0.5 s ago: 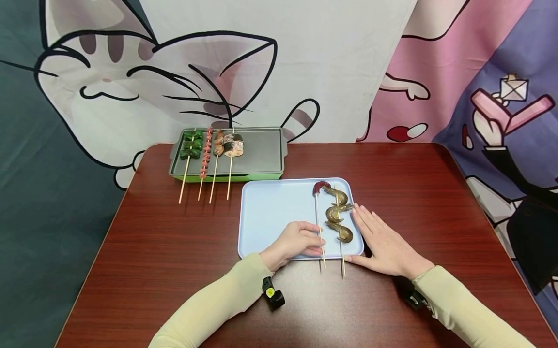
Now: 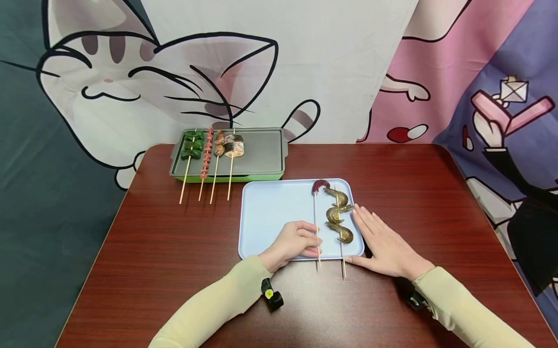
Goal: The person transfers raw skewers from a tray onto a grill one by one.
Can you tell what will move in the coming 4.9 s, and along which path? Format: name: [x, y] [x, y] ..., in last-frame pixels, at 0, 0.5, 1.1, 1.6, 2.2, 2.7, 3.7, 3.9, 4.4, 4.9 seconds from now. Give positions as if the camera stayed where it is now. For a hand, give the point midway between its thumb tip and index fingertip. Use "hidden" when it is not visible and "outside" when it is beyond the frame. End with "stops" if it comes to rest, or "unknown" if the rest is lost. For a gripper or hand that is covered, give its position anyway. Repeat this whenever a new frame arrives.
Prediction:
red octopus tentacle skewer: [316, 220] [314, 218] [308, 212] [293, 191] [265, 164] [246, 153] [246, 162] stops
left hand: [320, 238] [316, 236] [310, 229] [295, 213] [267, 184] [247, 167] [244, 173] [242, 168] [254, 167] [272, 189]

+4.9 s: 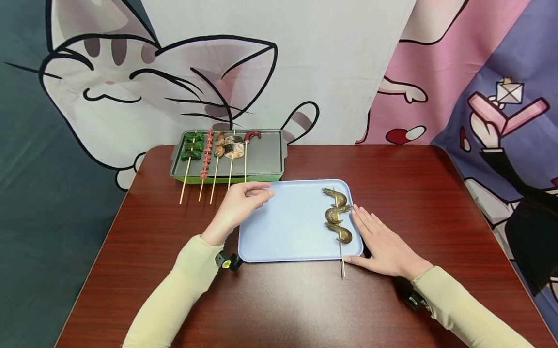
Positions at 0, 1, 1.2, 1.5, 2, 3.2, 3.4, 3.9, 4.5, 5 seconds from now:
three-shrimp skewer: [337, 220] [337, 220] [337, 220] [337, 220] [338, 219] [334, 216] [332, 211] [319, 193] [294, 169] [274, 153]
left hand: [271, 189] [310, 235] [320, 244] [335, 256] [345, 259] [337, 250] [334, 247] [320, 231] [296, 204] [275, 184]

